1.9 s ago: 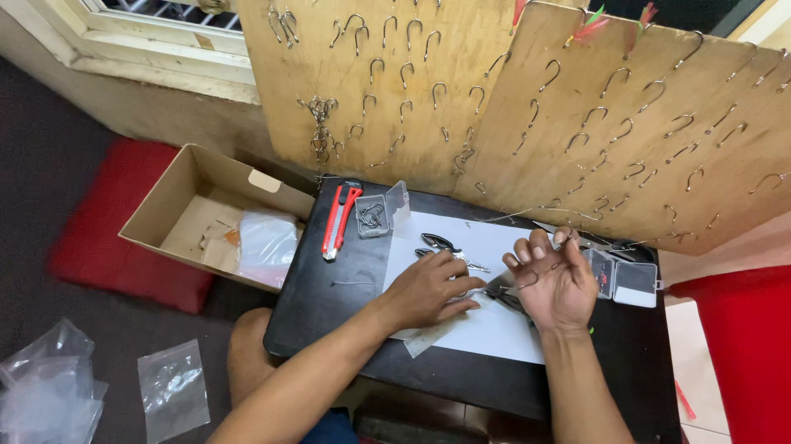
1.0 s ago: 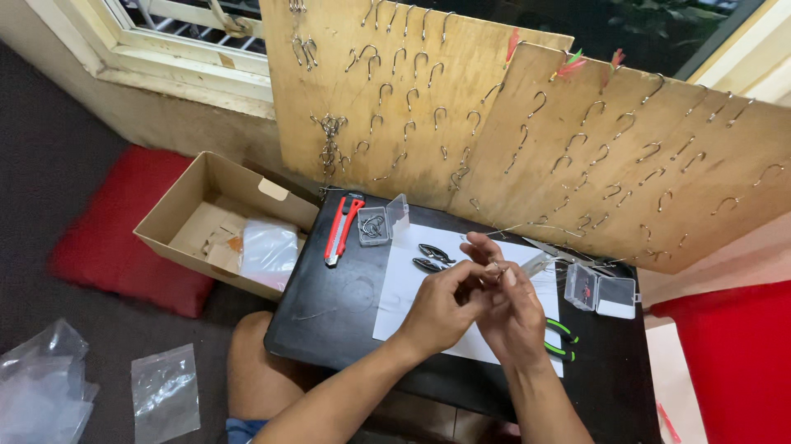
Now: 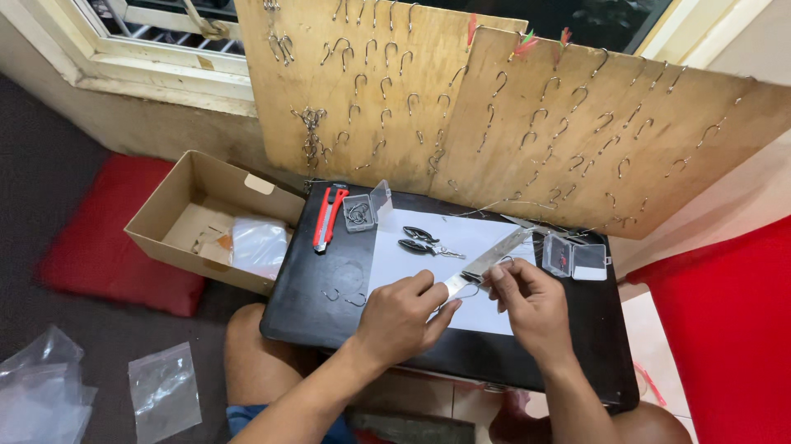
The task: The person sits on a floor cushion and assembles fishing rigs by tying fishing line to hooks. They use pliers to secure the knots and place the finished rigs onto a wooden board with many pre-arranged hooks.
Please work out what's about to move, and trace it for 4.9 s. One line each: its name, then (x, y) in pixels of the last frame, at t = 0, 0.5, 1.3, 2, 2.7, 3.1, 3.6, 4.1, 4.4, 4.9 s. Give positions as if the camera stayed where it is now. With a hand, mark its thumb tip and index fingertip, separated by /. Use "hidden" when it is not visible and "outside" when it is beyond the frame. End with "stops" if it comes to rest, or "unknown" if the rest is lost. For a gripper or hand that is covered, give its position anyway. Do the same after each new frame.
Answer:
multi-hook fishing rig: (467, 291) (472, 298) (459, 299) (461, 299) (465, 308) (453, 275) (436, 288) stops
left hand: (456, 301)/(436, 303) (458, 306)/(443, 312) (455, 290)/(455, 307) (454, 291)/(457, 308) (461, 292)/(473, 303) (449, 260)/(463, 260) (430, 269)/(440, 277) (417, 264)/(438, 273) (437, 286)/(433, 274) (440, 277)/(431, 269)
right hand: (495, 268)/(487, 285) (502, 280)/(487, 292) (478, 293)/(463, 299) (486, 285)/(470, 298) (501, 279)/(488, 285) (456, 296)/(448, 298) (455, 305)/(447, 317) (455, 302)/(445, 312) (456, 303)/(447, 311) (458, 300)/(447, 305)

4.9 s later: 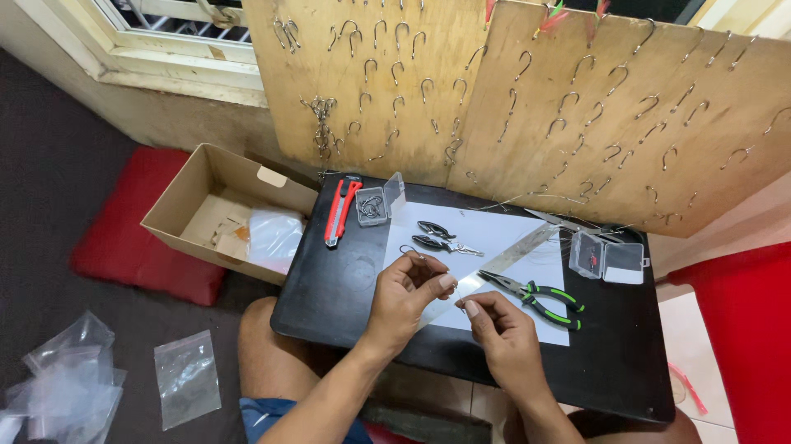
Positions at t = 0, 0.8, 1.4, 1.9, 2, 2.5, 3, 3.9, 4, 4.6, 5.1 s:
multi-hook fishing rig: (450, 291) (456, 293) (452, 288) (443, 292) (441, 290) (446, 277) (443, 276) (449, 246) (447, 246) (435, 242) (427, 243)
left hand: (451, 279)/(441, 270) (462, 283)/(452, 273) (456, 283)/(457, 271) (434, 263)/(448, 271) (432, 259)/(445, 270) (425, 223)/(439, 230) (420, 220)/(428, 231) (415, 170)/(427, 184) (409, 166)/(422, 183) (404, 161)/(426, 163) (404, 156)/(427, 164)
right hand: (470, 304)/(458, 309) (470, 307)/(464, 306) (470, 304)/(461, 307) (460, 309)/(448, 313) (454, 310)/(444, 313) (466, 306)/(451, 296) (465, 304)/(455, 311) (464, 299)/(455, 292) (470, 291)/(458, 293) (460, 294)/(449, 300) (451, 300)/(440, 308)

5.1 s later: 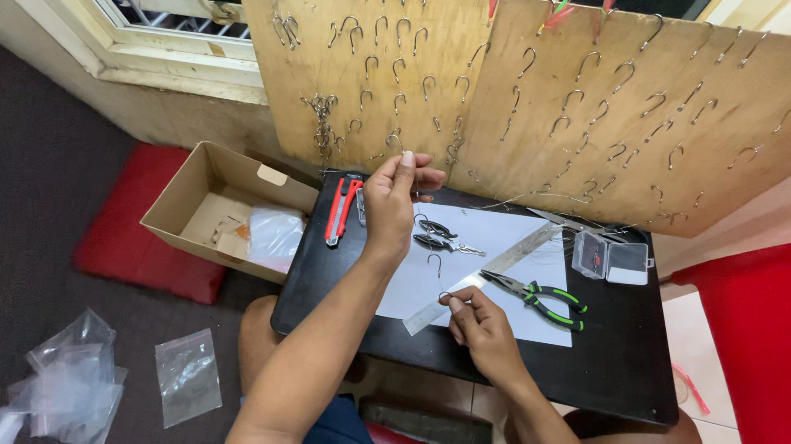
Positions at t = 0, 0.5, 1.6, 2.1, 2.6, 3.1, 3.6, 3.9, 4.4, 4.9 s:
multi-hook fishing rig: (429, 242) (434, 238) (411, 235) (398, 214) (392, 227) (389, 218) (393, 213) (387, 214) (474, 167) (507, 138)
left hand: (406, 154)/(429, 162) (414, 147)/(433, 153) (378, 125)/(398, 133) (335, 102)/(356, 111) (311, 84)/(331, 90) (303, 74)/(324, 79) (329, 61)/(351, 75) (378, 44)/(402, 61) (522, 83)/(542, 93) (530, 97)/(554, 91)
right hand: (453, 299)/(442, 307) (452, 303)/(436, 293) (441, 312)/(441, 330) (456, 309)/(444, 324) (450, 318)/(443, 337) (460, 324)/(454, 345) (456, 323)/(441, 331) (464, 328)/(451, 323) (501, 195)/(505, 169) (506, 128)/(507, 120)

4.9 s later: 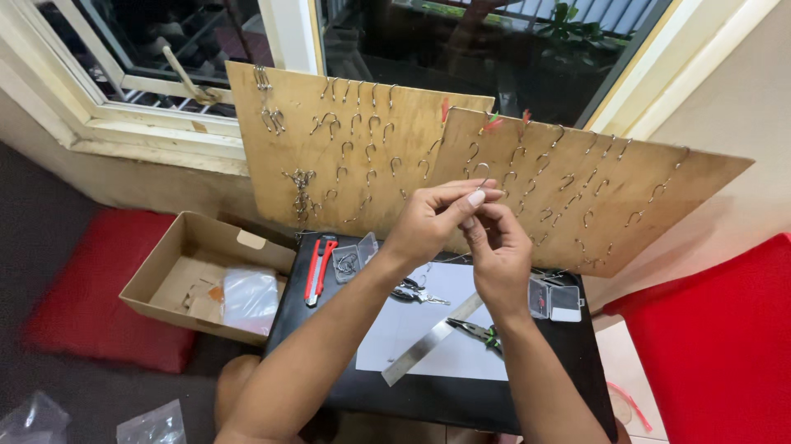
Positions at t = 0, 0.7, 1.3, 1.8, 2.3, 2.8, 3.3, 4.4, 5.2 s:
multi-hook fishing rig: (467, 222) (514, 189) (690, 194) (737, 209) (660, 202) (638, 197) (625, 195) (616, 203) (612, 205)
left hand: (482, 196)/(498, 190) (513, 196)/(523, 198) (446, 224)/(455, 209) (336, 286)/(346, 282) (311, 302)/(322, 302) (309, 310)/(323, 310) (310, 310)/(324, 310) (314, 312)/(326, 313) (316, 314)/(328, 316)
right hand: (465, 214)/(466, 207) (530, 180)/(532, 178) outside outside (692, 164)/(688, 167) (669, 147)/(666, 147) (659, 143)/(663, 153) (585, 227)/(586, 224) (604, 237)/(609, 234)

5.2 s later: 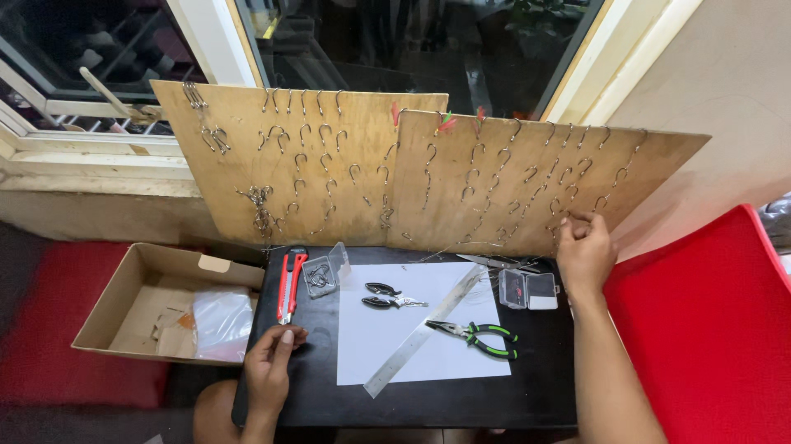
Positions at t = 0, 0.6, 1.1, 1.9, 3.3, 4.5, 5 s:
steel ruler: (426, 328) (426, 328) (426, 328) (426, 328) (419, 326) (389, 331) (376, 350)
coil of thin fishing wire: hidden hidden hidden hidden hidden (477, 349) (501, 327)
left hand: (287, 333)/(300, 333) (295, 333)/(306, 336) (272, 346)/(307, 339) (286, 329)/(307, 338) (369, 381)/(384, 362) (417, 403)/(399, 346) (388, 419)/(379, 363)
right hand: (568, 221)/(574, 217) (556, 237)/(571, 231) (384, 311)/(387, 303) (350, 255)/(353, 243) (466, 344)/(468, 322) (473, 320)/(455, 323) (494, 299)/(475, 304)

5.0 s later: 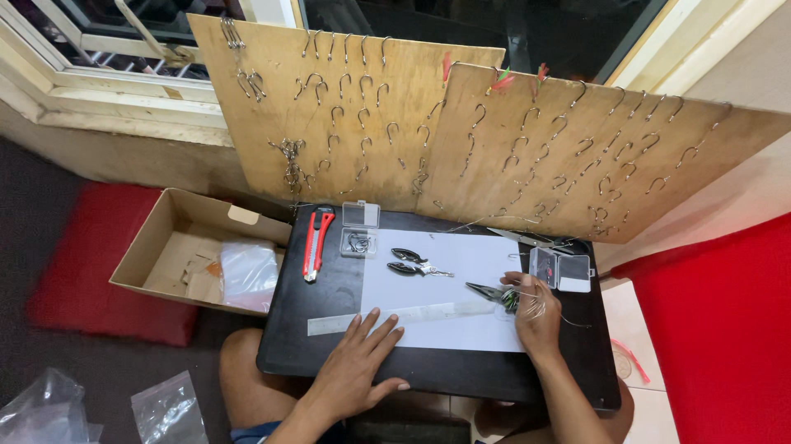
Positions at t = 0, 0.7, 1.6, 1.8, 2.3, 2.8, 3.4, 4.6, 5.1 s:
steel ruler: (403, 316) (453, 333) (449, 347) stops
coil of thin fishing wire: (531, 306) (510, 294) (441, 268) (438, 267) (441, 278) (438, 284) (458, 305) (433, 302) (426, 321)
left hand: (409, 384)/(403, 328) (442, 359)/(426, 306) (425, 304)/(389, 248) (418, 281)/(428, 274) (395, 272)/(433, 292) (416, 285)/(416, 319) (420, 286)/(423, 321) (425, 268)/(431, 241) (368, 246)/(378, 219)
right hand: (528, 277)/(505, 281) (509, 272)/(495, 274) (449, 272)/(464, 290) (447, 276)/(460, 294) (462, 288)/(452, 305) (469, 299)/(447, 290) (489, 278)/(484, 288) (454, 359)/(446, 361) (491, 364)/(478, 370)

